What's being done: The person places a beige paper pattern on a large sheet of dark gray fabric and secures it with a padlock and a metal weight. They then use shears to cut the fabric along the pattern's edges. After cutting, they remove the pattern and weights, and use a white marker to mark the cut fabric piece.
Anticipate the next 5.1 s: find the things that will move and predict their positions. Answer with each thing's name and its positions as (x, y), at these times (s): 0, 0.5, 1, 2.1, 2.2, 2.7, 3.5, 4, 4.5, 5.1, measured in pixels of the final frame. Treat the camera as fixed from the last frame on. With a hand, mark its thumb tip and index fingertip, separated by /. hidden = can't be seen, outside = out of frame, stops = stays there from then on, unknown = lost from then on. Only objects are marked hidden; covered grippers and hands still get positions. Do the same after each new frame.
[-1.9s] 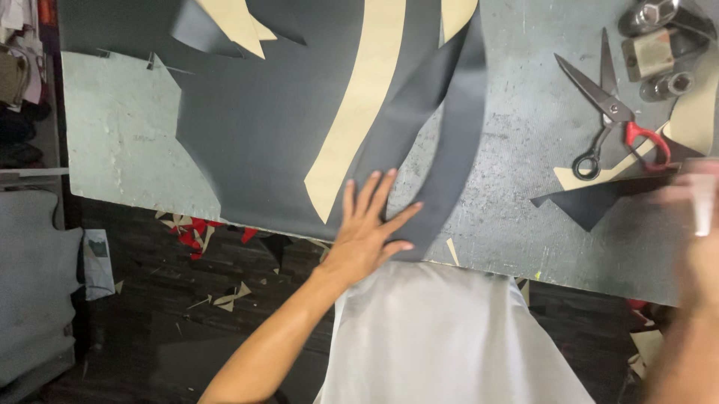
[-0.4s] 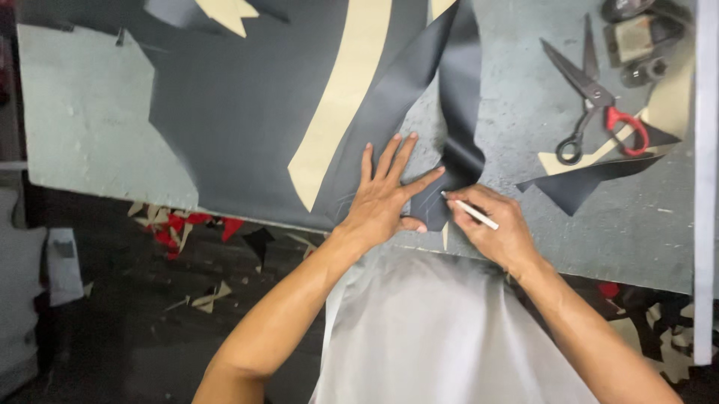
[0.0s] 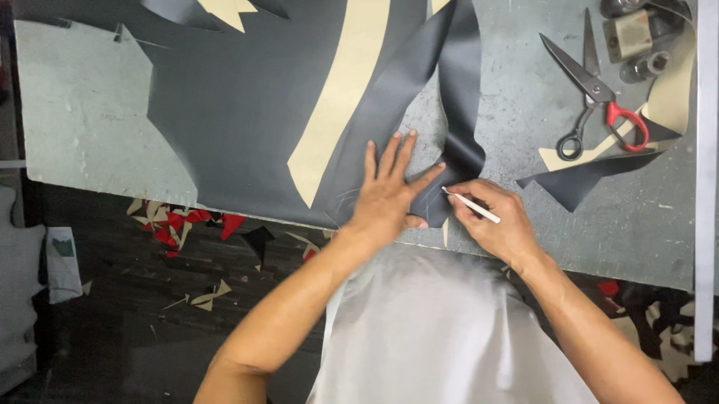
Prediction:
curved cut fabric piece, dark gray with beige back: (458, 112) (484, 118) (473, 108) (481, 57) (481, 57) (515, 156) outside hidden hidden hidden
curved beige paper pattern: (351, 73) (351, 73) (351, 73) (351, 73) (351, 73) (351, 73) (351, 73) (351, 73) (351, 73) (392, 14)
white marker: (473, 206) (489, 232) (504, 209) (573, 235) (580, 242) (569, 220) (541, 317) (530, 354) (498, 268) (405, 163)
left hand: (423, 230)/(443, 166) (436, 214)/(457, 162) (435, 226)/(451, 165) (451, 200)/(452, 139) (450, 202)/(453, 141) (467, 257)/(516, 212) (488, 151)/(524, 125) (409, 77)/(424, 50) (378, 53)/(395, 6) (381, 46)/outside
right hand: (454, 203)/(451, 190) (470, 226)/(464, 216) (491, 206)/(491, 194) (559, 218)/(563, 206) (567, 217)/(566, 201) (520, 236)/(544, 184) outside (527, 333)/(534, 331) (468, 256)/(477, 245) (356, 162)/(405, 134)

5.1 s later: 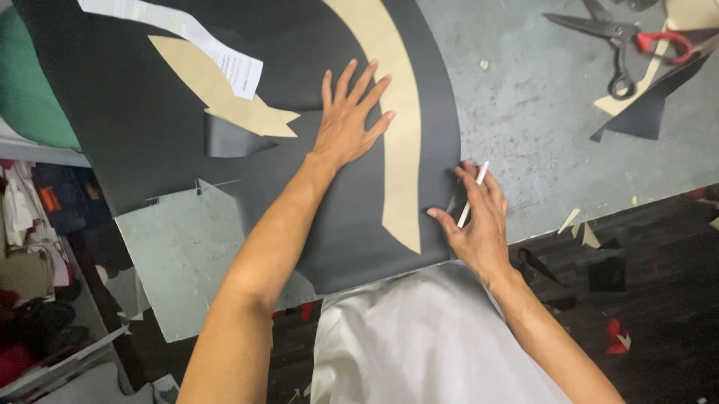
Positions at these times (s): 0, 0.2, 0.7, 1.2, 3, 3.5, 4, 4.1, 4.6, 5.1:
curved beige paper pattern: (400, 95) (409, 96) (411, 106) (411, 108) (403, 92) (392, 83) (383, 74) (380, 52) stops
white marker: (473, 194) (464, 197) (461, 201) (461, 198) hidden hidden outside (509, 26) (410, 58) (408, 128)
metal padlock: hidden hidden hidden hidden hidden hidden hidden (476, 63) (395, 81) (391, 84)
small metal socket weight: hidden hidden hidden hidden hidden hidden (553, 70) (499, 100) (421, 99) (412, 138)
left hand: (392, 119)/(389, 80) (401, 119)/(400, 79) (403, 122)/(401, 81) (403, 121)/(399, 78) (397, 114)/(392, 75) (395, 118)/(389, 79) (392, 116)/(373, 66) (391, 120)/(370, 64) (386, 121)/(367, 61) (379, 111)/(376, 69)
right hand: (430, 217)/(459, 172) (418, 222)/(451, 174) stops

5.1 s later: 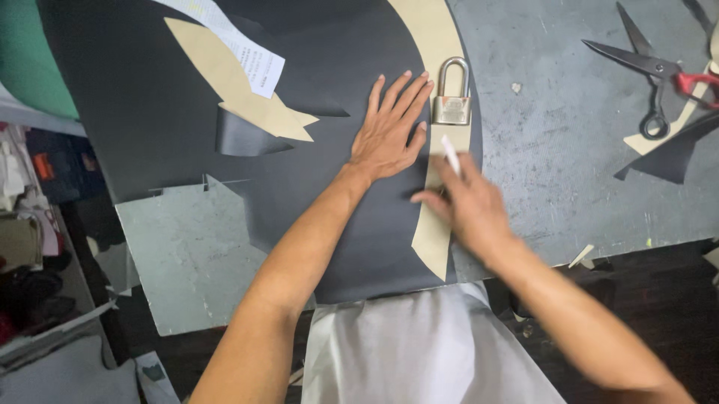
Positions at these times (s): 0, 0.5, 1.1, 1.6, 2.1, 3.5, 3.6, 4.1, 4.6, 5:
white marker: (452, 157) outside outside outside outside hidden hidden hidden hidden hidden
shears with red and black handles: (663, 70) (663, 70) (663, 70) (663, 70) (663, 70) (524, 243) (474, 289) (445, 318) (440, 324) (430, 324)
small metal socket weight: (444, 159) (417, 192) stops
left hand: (421, 129)/(429, 81) (436, 130)/(429, 90) (460, 134)/(453, 97) (409, 150)/(398, 125) (389, 204)/(380, 190) (387, 259)/(407, 239) (387, 256)/(407, 240) (384, 255)/(408, 254) stops
right hand: (414, 199)/(432, 156) (619, 35)/(653, 7) (491, 12)/outside outside (619, 16)/outside (557, 269)/(554, 254) (531, 322)/(519, 305) (503, 362)/(492, 332) (498, 360)/(488, 331) (484, 355)/(479, 328)

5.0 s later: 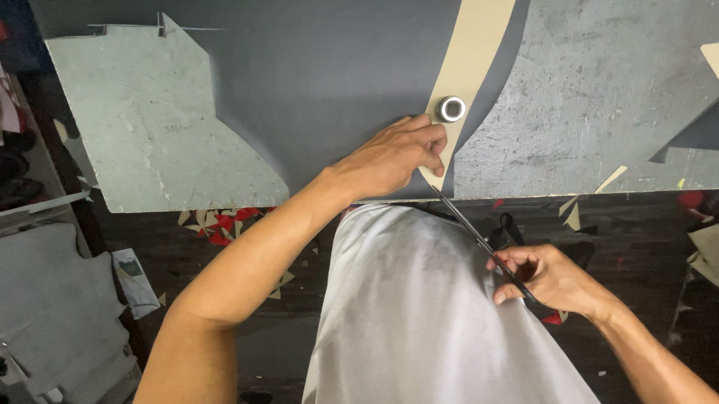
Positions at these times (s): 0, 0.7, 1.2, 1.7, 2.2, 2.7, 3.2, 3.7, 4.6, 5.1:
shears with red and black handles: (483, 244) (462, 245) (433, 248) (404, 243) (383, 236) (382, 235) (436, 212) (539, 213) (545, 224) (553, 203)
left hand: (410, 166)/(440, 177) (408, 163)/(436, 177) (399, 153)/(429, 162) (400, 147)/(428, 158) (403, 138)/(433, 153) (405, 141)/(433, 155) (407, 140)/(436, 156) (471, 148)/(508, 93) (454, 163)/(482, 117) (456, 160)/(484, 116)
right hand: (494, 300)/(490, 273) (478, 298)/(480, 275) (457, 292)/(461, 273) (437, 283)/(442, 266) (428, 275)/(433, 261) (425, 270)/(429, 256) (425, 274)/(432, 261) (423, 313)/(420, 299) (402, 288)/(413, 279) (402, 272)/(414, 266)

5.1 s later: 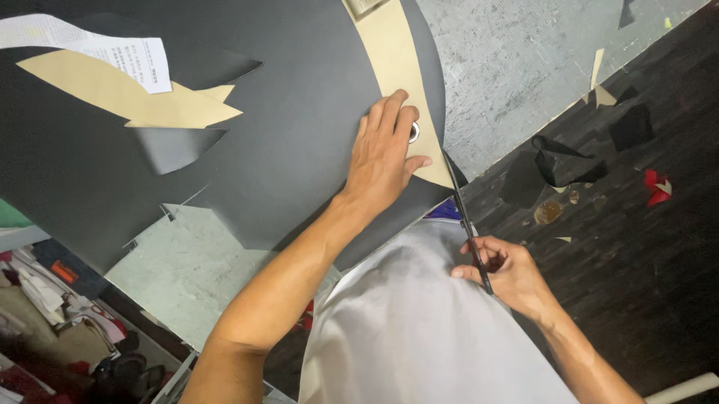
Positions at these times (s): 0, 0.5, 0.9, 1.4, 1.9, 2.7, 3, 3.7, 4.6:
shears with red and black handles: (466, 222) (462, 212) (461, 210) (456, 204) (456, 203) (442, 167) (442, 158) (439, 137) (437, 113)
left hand: (425, 163)/(417, 118) (426, 162)/(416, 117) (419, 165)/(416, 115) (417, 166)/(413, 115) (416, 165)/(412, 115) (415, 162)/(410, 120) (416, 161)/(412, 119) (417, 156)/(413, 115) (382, 59)/outside
right hand: (454, 275)/(464, 260) (450, 264)/(461, 249) (446, 257)/(455, 244) (443, 253)/(450, 240) (440, 247)/(452, 235) (428, 213)/(436, 209) (425, 207)/(436, 205) (425, 188)/(430, 182) (427, 166)/(435, 162)

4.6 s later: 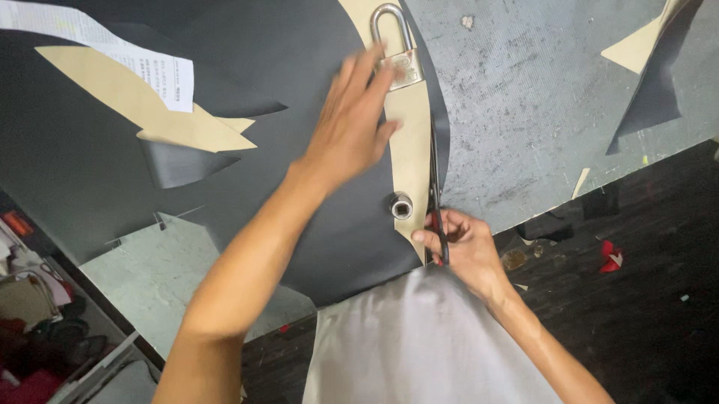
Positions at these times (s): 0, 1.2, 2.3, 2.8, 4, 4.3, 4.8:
shears with red and black handles: (435, 189) (441, 151) (439, 116) (436, 98) (420, 50) (422, 47) (417, 35)
left hand: (396, 135)/(404, 86) (407, 109)/(404, 53) (403, 104)/(394, 57) (401, 103)/(391, 58) (399, 99)/(390, 53) (351, 15)/outside outside
right hand: (416, 236)/(424, 232) (425, 197)/(433, 191) (428, 166)/(436, 161) (428, 148)/(437, 143) (420, 103)/(428, 98) (422, 98)/(430, 93) (418, 86)/(426, 81)

